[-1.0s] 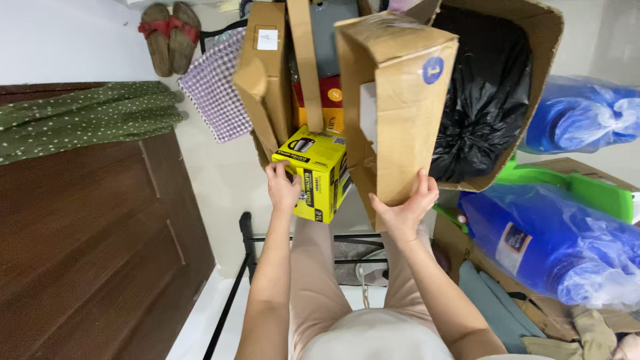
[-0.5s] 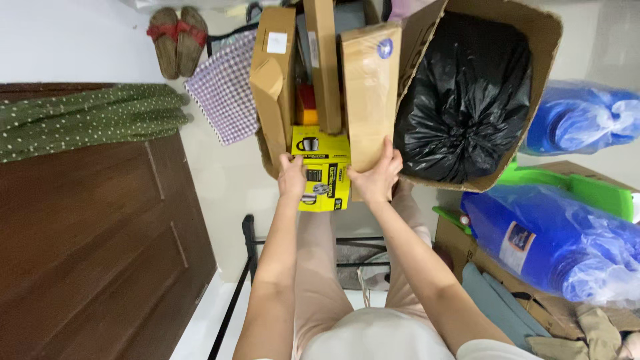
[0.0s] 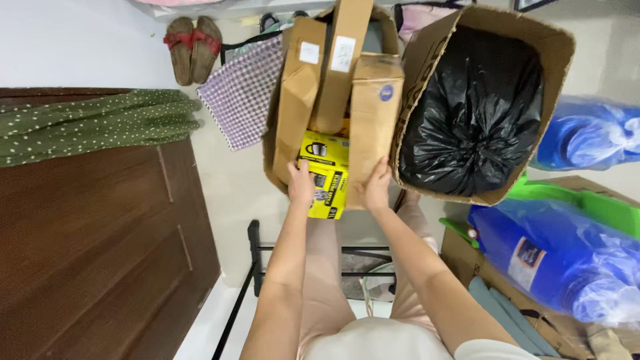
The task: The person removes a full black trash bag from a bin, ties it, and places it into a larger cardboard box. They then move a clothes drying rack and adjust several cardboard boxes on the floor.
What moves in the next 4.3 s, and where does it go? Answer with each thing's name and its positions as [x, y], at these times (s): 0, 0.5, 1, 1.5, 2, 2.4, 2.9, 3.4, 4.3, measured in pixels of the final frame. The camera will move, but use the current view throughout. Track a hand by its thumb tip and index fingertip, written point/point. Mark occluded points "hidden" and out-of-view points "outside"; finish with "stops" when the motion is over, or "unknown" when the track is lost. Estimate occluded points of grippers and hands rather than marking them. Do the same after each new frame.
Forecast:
cardboard box with round blue sticker: [373, 125] [388, 122] stops
left hand: [311, 173]/[308, 162] [282, 189]/[269, 181] [274, 180]/[259, 175] [297, 181]/[293, 175] [308, 219]/[309, 207] [279, 265]/[280, 247] [383, 318]/[380, 295] outside outside
right hand: [356, 184]/[388, 158] [394, 168]/[416, 144] [379, 182]/[371, 186] [387, 157]/[376, 151] [380, 214]/[381, 211] [393, 277]/[393, 262] [513, 309]/[518, 282] outside outside

